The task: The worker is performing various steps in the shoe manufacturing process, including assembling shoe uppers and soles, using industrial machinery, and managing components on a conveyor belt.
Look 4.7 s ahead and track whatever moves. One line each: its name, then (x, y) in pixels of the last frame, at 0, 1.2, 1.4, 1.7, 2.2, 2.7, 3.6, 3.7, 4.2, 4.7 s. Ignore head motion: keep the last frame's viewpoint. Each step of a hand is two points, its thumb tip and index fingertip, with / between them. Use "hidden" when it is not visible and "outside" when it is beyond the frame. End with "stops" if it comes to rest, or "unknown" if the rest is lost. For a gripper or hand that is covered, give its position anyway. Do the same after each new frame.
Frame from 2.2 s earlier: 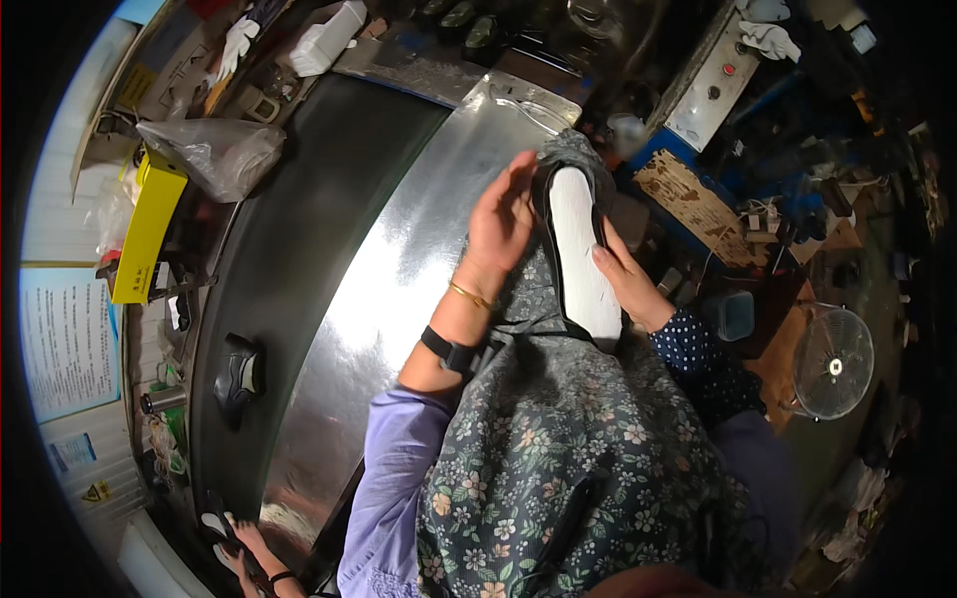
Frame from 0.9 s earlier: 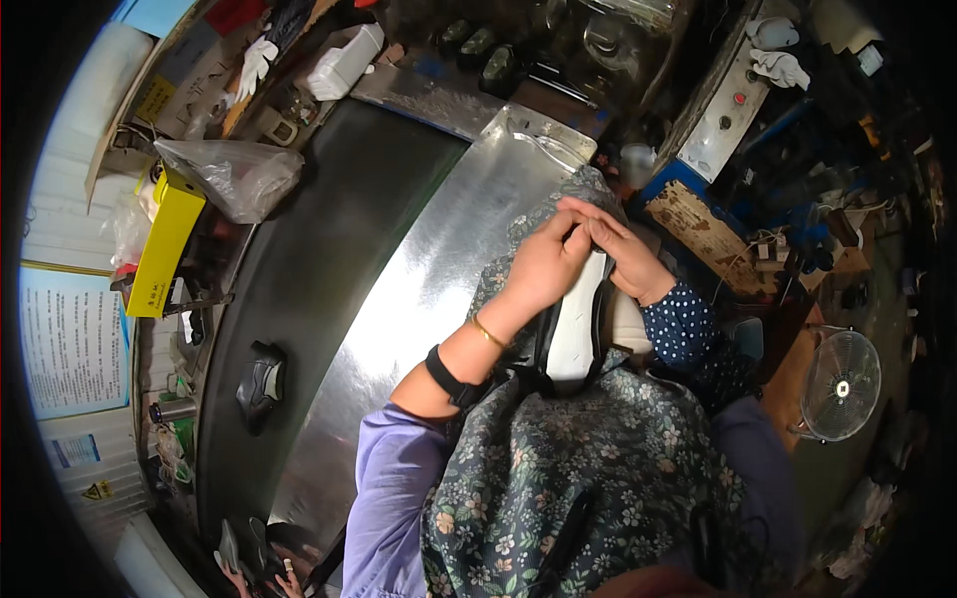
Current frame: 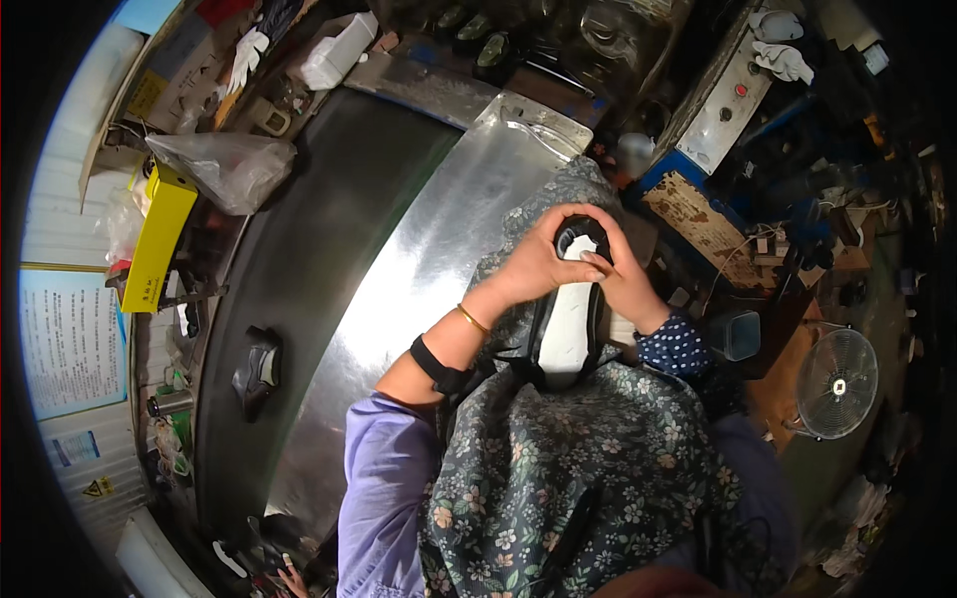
black shoe with white insole: (570, 303) hidden hidden (541, 74) stops
black shoe with white insole: (256, 372) (256, 372) (256, 372) (242, 336) (260, 332) (586, 286) (587, 298) (584, 296) (586, 296) (595, 309)
left hand: (602, 278)/(588, 211) (362, 343)/(362, 337) (281, 361)/(279, 387) (278, 336)/(251, 343) (294, 343)/(307, 334) (547, 308)/(522, 221) (576, 244)/(559, 201) (575, 239)/(559, 200) (577, 229)/(558, 196) (576, 227)/(559, 194)
right hand: (589, 254)/(590, 201) (517, 158)/(507, 150) (565, 220)/(554, 209) (567, 243)/(557, 236) (557, 239)/(549, 233) (638, 195)/(638, 154) (627, 252)/(600, 250) (598, 265)/(584, 256) (598, 298)/(605, 262) (592, 258)/(605, 253)

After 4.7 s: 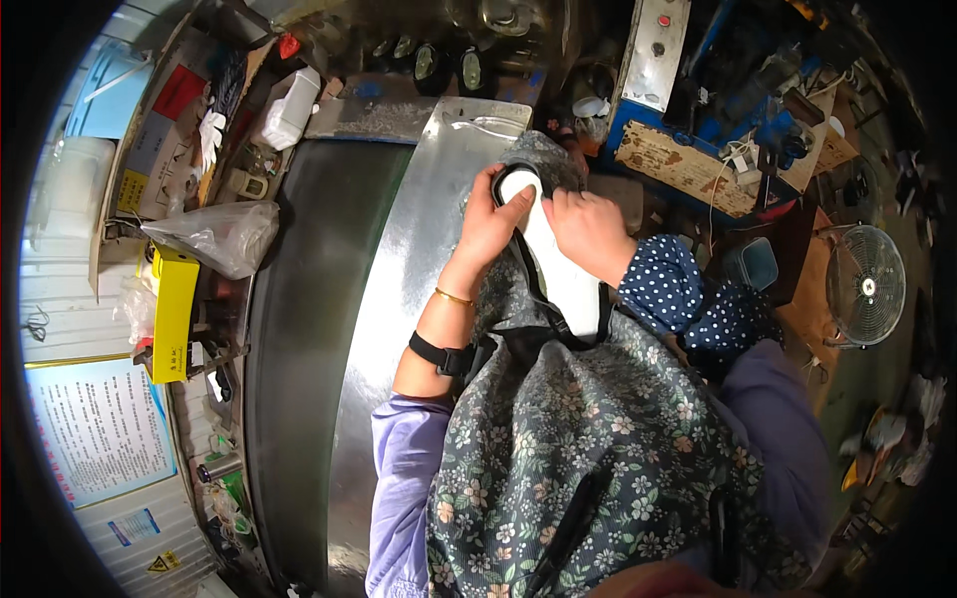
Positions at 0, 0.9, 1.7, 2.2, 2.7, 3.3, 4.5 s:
black shoe with white insole: (553, 257) (525, 247) (518, 260) (530, 257) (532, 258) (488, 260) (492, 268)
metal lasting pliers: (493, 126) (493, 126) (493, 126) (493, 126) (493, 126) (478, 122) (424, 149)
left hand: (526, 192)/(505, 170) (520, 264)/(491, 237) (517, 198)/(520, 173) (553, 213)/(526, 174) (557, 242)/(520, 179) (502, 244)/(453, 199) (510, 234)/(457, 191)
right hand: (550, 216)/(562, 208) (549, 253)/(556, 201) (519, 195)/(507, 195) (542, 186)/(522, 168) (544, 158)/(518, 159) (501, 143)/(511, 130) (435, 154)/(449, 158)

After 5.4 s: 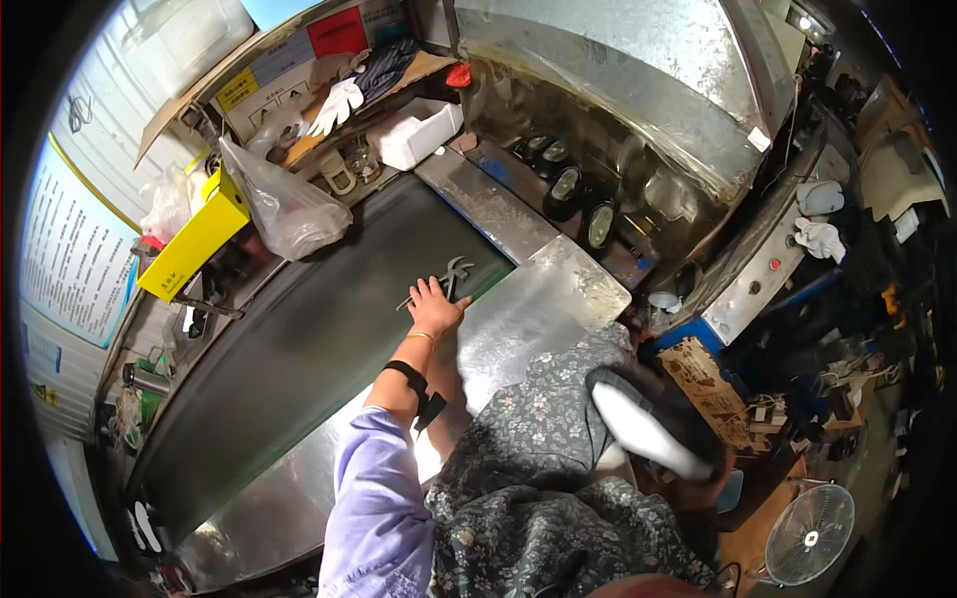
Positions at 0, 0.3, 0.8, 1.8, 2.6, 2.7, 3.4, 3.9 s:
black shoe with white insole: (653, 423) (668, 266) (628, 239) stops
black shoe with white insole: hidden hidden hidden (224, 462) (223, 439) (225, 441) (256, 412) (595, 474)
metal lasting pliers: (443, 284) (444, 282) (469, 360) (464, 382) stops
left hand: (465, 296)/(431, 272) (441, 297)/(427, 288) (465, 375)/(453, 361) (231, 464)/(234, 471) (235, 469)/(212, 476) (238, 476)/(215, 486) (258, 436)/(263, 431) (515, 413)/(548, 383)
right hand: (690, 462)/(724, 435) (679, 285)/(689, 267) (634, 296)/(632, 286) (553, 397)/(544, 388) (560, 403)/(545, 394) (561, 404)/(547, 394) (538, 405)/(529, 390) (643, 426)/(668, 386)

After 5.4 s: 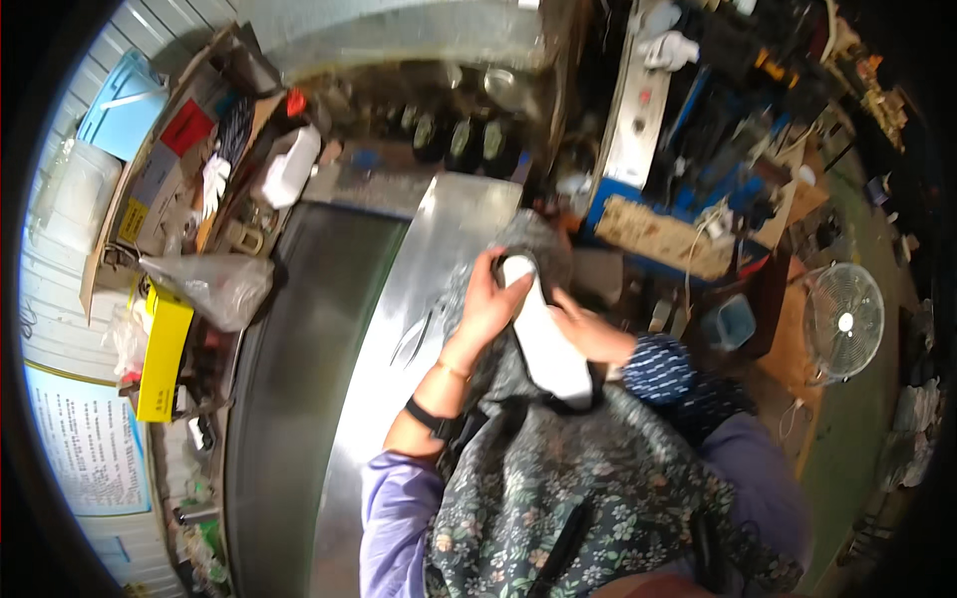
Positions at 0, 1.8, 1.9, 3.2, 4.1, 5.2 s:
black shoe with white insole: (547, 332) (541, 344) (540, 343) (510, 292) (388, 144) (388, 144)
left hand: (527, 278)/(505, 253) (524, 270)/(528, 256) (524, 270)/(527, 255) (462, 323)/(440, 301) (452, 324)/(434, 307) (516, 350)/(510, 334)
right hand: (546, 318)/(548, 297) (527, 261)/(514, 261) (528, 259)/(513, 259) (566, 271)/(555, 239) (484, 376)/(474, 369) unknown

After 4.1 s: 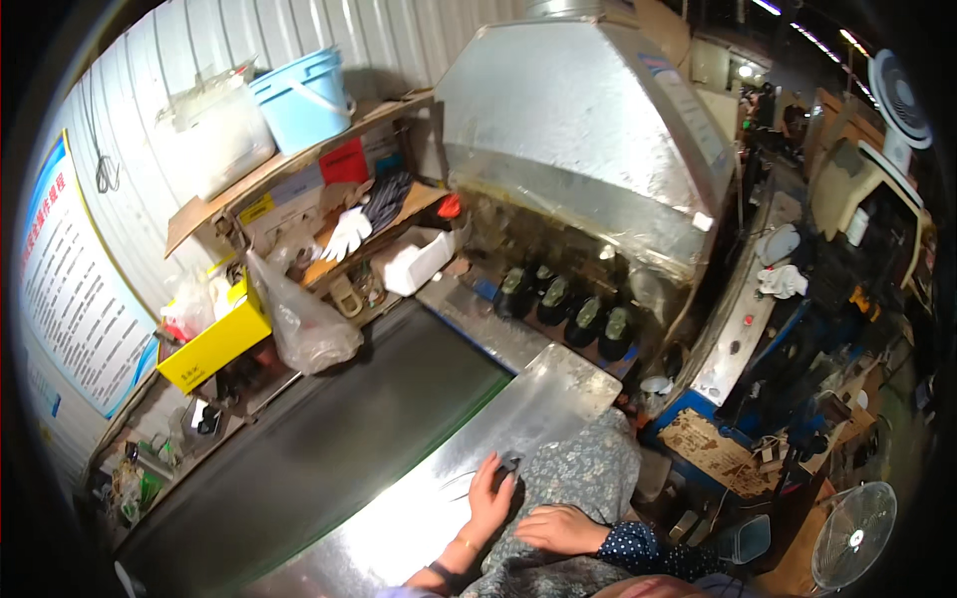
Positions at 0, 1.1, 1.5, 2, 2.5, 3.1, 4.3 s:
left hand: (517, 482)/(506, 461) (568, 526)/(569, 512) (570, 525)/(571, 512) (571, 525)/(572, 511) (560, 529)/(552, 491) (559, 579)/(568, 564) (554, 582)/(575, 575)

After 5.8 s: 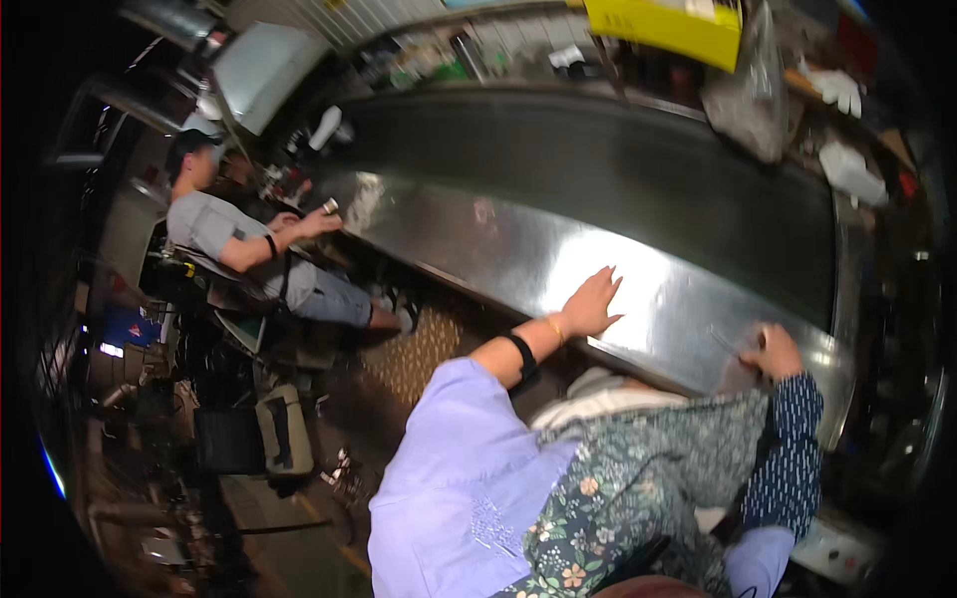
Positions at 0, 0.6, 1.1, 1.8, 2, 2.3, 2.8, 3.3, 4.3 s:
left hand: (621, 316)/(620, 277) (644, 305)/(647, 294) (673, 337)/(682, 326) (682, 371)/(696, 358) (679, 382)/(689, 366) (665, 406)/(673, 398) (647, 442)/(655, 439) (648, 456)/(657, 454) (619, 328)/(618, 289)
right hand: (747, 361)/(762, 335) (743, 364)/(752, 346) (743, 362)/(752, 345) (743, 363)/(751, 345) (743, 364)/(751, 347) (735, 344)/(743, 327) (664, 371)/(662, 357) (669, 381)/(662, 367) (763, 351)/(776, 326)

